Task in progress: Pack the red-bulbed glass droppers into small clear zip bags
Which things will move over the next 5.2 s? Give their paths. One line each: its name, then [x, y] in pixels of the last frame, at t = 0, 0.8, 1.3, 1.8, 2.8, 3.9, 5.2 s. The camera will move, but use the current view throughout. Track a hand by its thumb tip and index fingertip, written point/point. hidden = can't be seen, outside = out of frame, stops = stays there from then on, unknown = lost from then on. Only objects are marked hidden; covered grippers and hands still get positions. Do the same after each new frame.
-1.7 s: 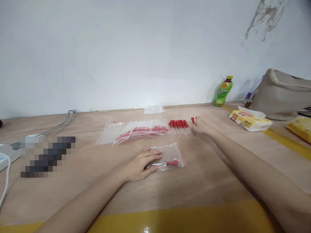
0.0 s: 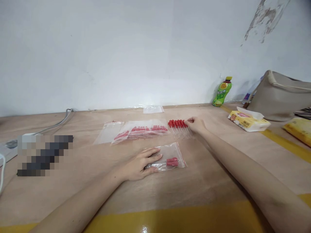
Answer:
red-bulbed glass dropper: [188, 126] [191, 143] [174, 152] [170, 155] [165, 158] [165, 158] hidden
red-bulbed glass dropper: hidden [198, 127] [207, 133] [207, 133] [227, 147] [184, 150] [167, 155]
right hand: [185, 122]/[187, 123] [196, 127]/[195, 128] [181, 153]/[181, 152] [179, 152]/[175, 152] [229, 151]/[231, 149] [185, 151]/[181, 146] [173, 149]/[175, 143]

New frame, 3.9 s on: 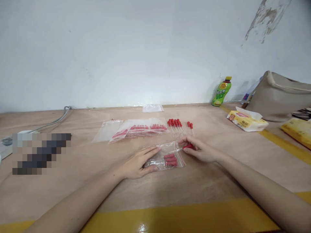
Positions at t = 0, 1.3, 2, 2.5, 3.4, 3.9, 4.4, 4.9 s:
red-bulbed glass dropper: [183, 148] [165, 153] [164, 154] [164, 154] [164, 154] [164, 154] hidden hidden
red-bulbed glass dropper: [192, 130] [192, 130] [192, 130] [192, 130] [197, 128] [184, 138] [172, 149] [165, 152]
right hand: [183, 150]/[180, 145] [172, 147]/[174, 142] [174, 152]/[170, 139] [175, 151]/[176, 142] [196, 130]/[202, 118] [183, 136]/[188, 132] [177, 150]/[177, 147] [172, 146]/[175, 144]

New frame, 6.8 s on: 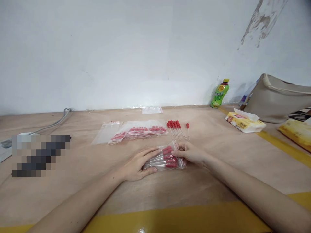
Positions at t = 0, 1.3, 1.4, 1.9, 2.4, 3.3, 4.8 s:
clear zip bag: [165, 157] [122, 132] stops
clear zip bag: [104, 133] [102, 125] [99, 119] [168, 163] [168, 161] [166, 155] [167, 155]
red-bulbed glass dropper: [188, 131] [188, 131] [188, 131] [188, 130] [191, 134] [176, 151] [170, 159]
left hand: [156, 170]/[162, 151] [99, 132]/[100, 132] [97, 128]/[98, 125] [155, 169]/[163, 156] [157, 171]/[163, 156] [157, 170]/[161, 151] [158, 169]/[161, 152]

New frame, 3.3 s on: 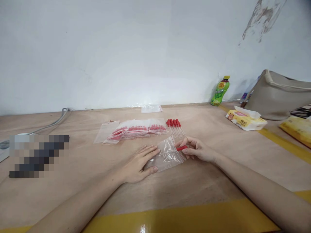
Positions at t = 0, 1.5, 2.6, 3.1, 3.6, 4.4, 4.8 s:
red-bulbed glass dropper: [176, 150] [171, 158] [168, 160] stops
red-bulbed glass dropper: [180, 127] [180, 127] [180, 127] [184, 125] [189, 138] [170, 155] [168, 156]
left hand: [157, 169]/[161, 150] [158, 169]/[161, 151] [155, 162]/[161, 151] [156, 165]/[160, 156] [157, 168]/[161, 153] stops
right hand: [183, 151]/[185, 149] [177, 151]/[182, 152] [184, 131]/[187, 130] [182, 128]/[182, 124] [186, 138]/[193, 129] [179, 155]/[179, 154] [182, 138]/[181, 138]

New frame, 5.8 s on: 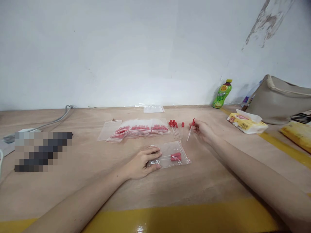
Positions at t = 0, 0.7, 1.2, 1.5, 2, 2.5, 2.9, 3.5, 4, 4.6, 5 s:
red-bulbed glass dropper: [191, 129] [197, 134] [190, 139] [180, 148] [169, 154] [169, 154] [169, 154] [169, 154] hidden hidden hidden
red-bulbed glass dropper: hidden [190, 131] [190, 131] [190, 131] [190, 131] [189, 132] [193, 134] [188, 138] [174, 150] [169, 153] [169, 153]
red-bulbed glass dropper: [183, 129] [183, 129] [183, 129] [183, 129] [183, 129] [183, 129] [183, 129] [183, 129] [183, 129] [183, 129] [189, 128]
right hand: [193, 120]/[193, 123] [196, 123]/[197, 125] [196, 132]/[198, 134] [186, 146]/[187, 146] [181, 151]/[178, 151] [191, 126]/[193, 129] [197, 127]/[197, 128] [195, 132]/[198, 132] [181, 147]/[183, 146] [187, 133]/[189, 132] [187, 129]/[188, 128]

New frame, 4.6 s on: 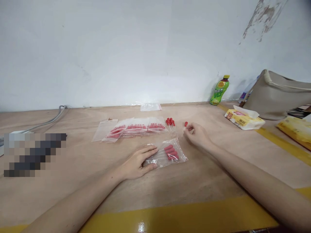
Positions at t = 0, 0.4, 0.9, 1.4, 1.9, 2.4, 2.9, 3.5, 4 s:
clear zip bag: [166, 153] [167, 156] [167, 156] [167, 156] [167, 155] [166, 155] [165, 153] [166, 154] [174, 146]
red-bulbed glass dropper: [185, 127] [186, 126] [190, 135] [189, 136] [184, 139] [170, 150] [166, 148] [166, 149] hidden
left hand: [156, 166]/[160, 150] [156, 169]/[161, 152] [156, 169]/[161, 152] [156, 169]/[161, 151] [156, 168]/[160, 149] [156, 168]/[160, 148] [156, 167]/[161, 149] [156, 169]/[161, 148] [153, 155]/[154, 142]
right hand: [184, 131]/[186, 130] [184, 127]/[185, 126] [192, 130]/[196, 127] [191, 132]/[195, 130] [187, 136]/[191, 135] [177, 146]/[181, 146] [173, 144]/[176, 145] [175, 140]/[177, 142] [182, 142]/[177, 139]

